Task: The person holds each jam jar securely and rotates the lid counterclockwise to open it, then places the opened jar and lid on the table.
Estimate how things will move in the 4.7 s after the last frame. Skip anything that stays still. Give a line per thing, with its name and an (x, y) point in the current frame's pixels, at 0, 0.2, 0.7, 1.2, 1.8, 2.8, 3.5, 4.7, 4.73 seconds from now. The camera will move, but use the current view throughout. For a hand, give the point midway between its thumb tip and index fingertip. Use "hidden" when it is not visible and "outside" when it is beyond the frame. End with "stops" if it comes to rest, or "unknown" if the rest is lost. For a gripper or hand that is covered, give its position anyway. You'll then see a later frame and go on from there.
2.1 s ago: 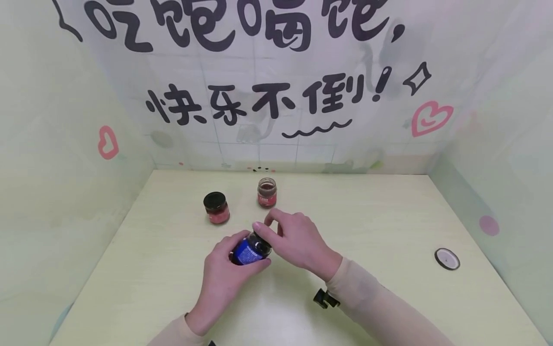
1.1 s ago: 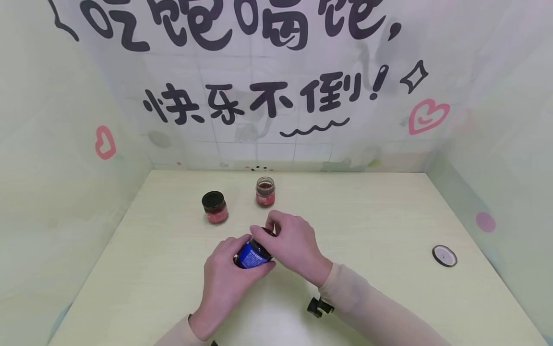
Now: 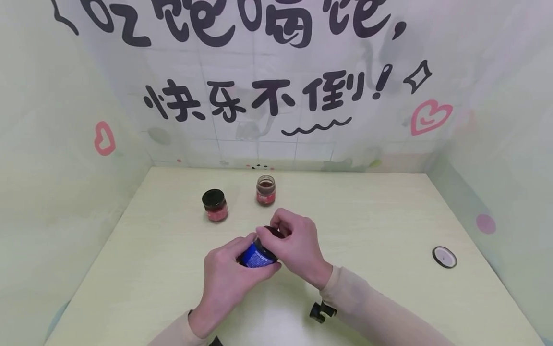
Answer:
blue-labeled jam jar: (257, 253) (258, 253) (259, 252) (262, 250) (264, 249) (267, 251) stops
black lid of the blue-labeled jar: (272, 237) (272, 238) (274, 237) (277, 235) (279, 234) (282, 236) (284, 237) stops
left hand: (263, 250) (264, 251) (266, 251) (269, 249) (272, 247) (274, 249) stops
right hand: (257, 232) (258, 233) (261, 232) (263, 230) (266, 229) (268, 232) stops

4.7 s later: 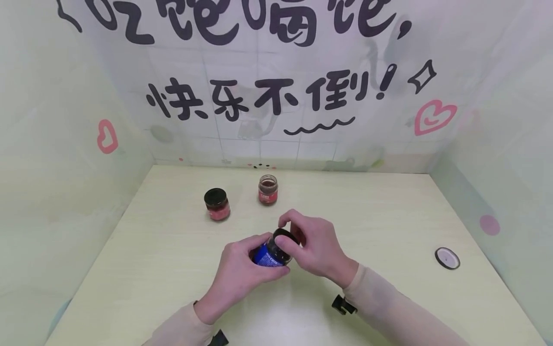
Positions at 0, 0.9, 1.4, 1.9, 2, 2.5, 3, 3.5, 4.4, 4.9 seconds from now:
blue-labeled jam jar: (270, 254) (269, 250) (269, 248) (269, 248) (269, 248) (271, 248) (273, 249) (276, 246) (280, 238) (279, 231)
black lid of the blue-labeled jar: (285, 241) (281, 239) (283, 237) (284, 237) (284, 237) (286, 238) (288, 238) (289, 237) (293, 230) (309, 233)
left hand: (277, 253) (275, 250) (275, 249) (275, 249) (275, 249) (276, 249) (276, 248) (277, 246) (280, 240) (276, 232)
right hand: (271, 233) (270, 238) (270, 240) (270, 238) (271, 239) (272, 238) (270, 232) (272, 233) (278, 227) (299, 234)

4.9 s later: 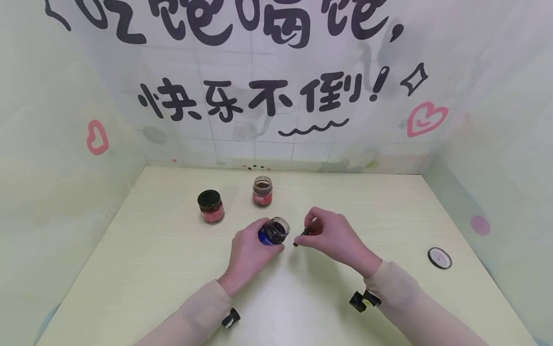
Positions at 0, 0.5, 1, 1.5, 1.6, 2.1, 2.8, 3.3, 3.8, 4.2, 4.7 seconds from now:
blue-labeled jam jar: (273, 233) (272, 226) (263, 217) (258, 212) stops
black lid of the blue-labeled jar: (303, 235) (324, 244) (354, 251) (385, 260) (389, 261) (398, 266) (408, 273) (408, 278) stops
left hand: (271, 233) (269, 227) (261, 218) (255, 211) (255, 210) (251, 210) (251, 210) (251, 209) (243, 205) (242, 210) (234, 211)
right hand: (293, 235) (320, 248) (350, 260) (379, 271) (383, 272) (390, 276) (397, 276) (395, 281) (373, 262) (362, 250) (344, 243)

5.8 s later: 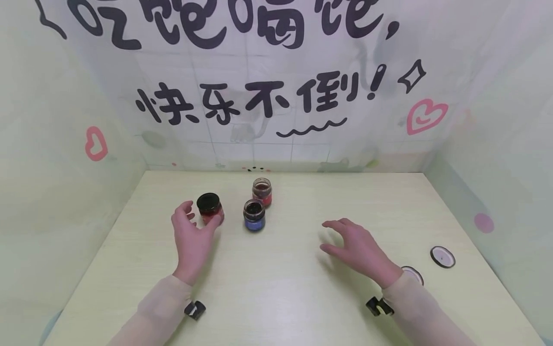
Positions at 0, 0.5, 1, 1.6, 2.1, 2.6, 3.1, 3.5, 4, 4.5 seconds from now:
pink-labeled jam jar: (211, 213) (210, 212) (210, 212) (210, 212) (210, 218) (214, 223) (221, 227) (238, 235) (252, 242) (262, 246)
black lid of the pink-labeled jar: (208, 201) (208, 201) (207, 201) (208, 203) (209, 209) (213, 212) (220, 213) (239, 219) (255, 225) (268, 231)
left hand: (199, 208) (199, 207) (204, 208) (208, 212) (209, 220) (213, 224) (221, 226) (236, 233) (249, 241) (260, 248)
right hand: (314, 235) (301, 230) (293, 228) (285, 228) (282, 229) (279, 229) (273, 224) (267, 218) (257, 215) (257, 228)

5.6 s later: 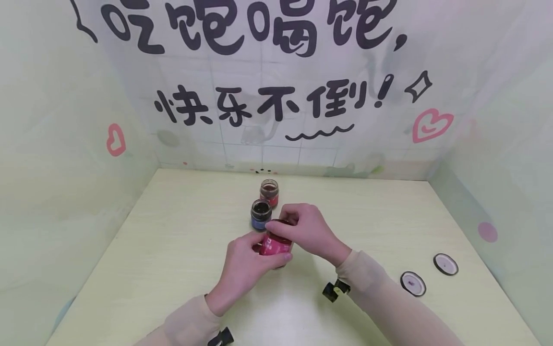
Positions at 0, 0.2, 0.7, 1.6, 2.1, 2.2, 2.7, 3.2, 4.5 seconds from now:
black lid of the pink-labeled jar: (282, 227) (282, 227) (284, 228) (288, 224) (290, 222) (290, 222) (292, 222) (293, 225) (293, 229)
right hand: (266, 228) (268, 229) (270, 229) (270, 227) (272, 220) (274, 216) (278, 222) (277, 224) (278, 227)

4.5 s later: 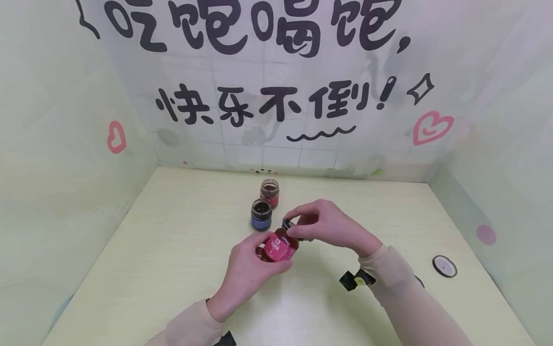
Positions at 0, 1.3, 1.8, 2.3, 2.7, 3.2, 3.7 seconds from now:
pink-labeled jam jar: (281, 246) (281, 252) (276, 249) (262, 240) (248, 231) (235, 221) (227, 214)
black lid of the pink-labeled jar: (294, 230) (295, 238) (298, 237) (309, 245) (323, 245) (349, 245) (376, 245)
left hand: (279, 250) (277, 256) (270, 252) (259, 243) (247, 234) (233, 224) (224, 218)
right hand: (279, 228) (279, 235) (286, 235) (299, 244) (316, 247) (345, 249) (372, 252)

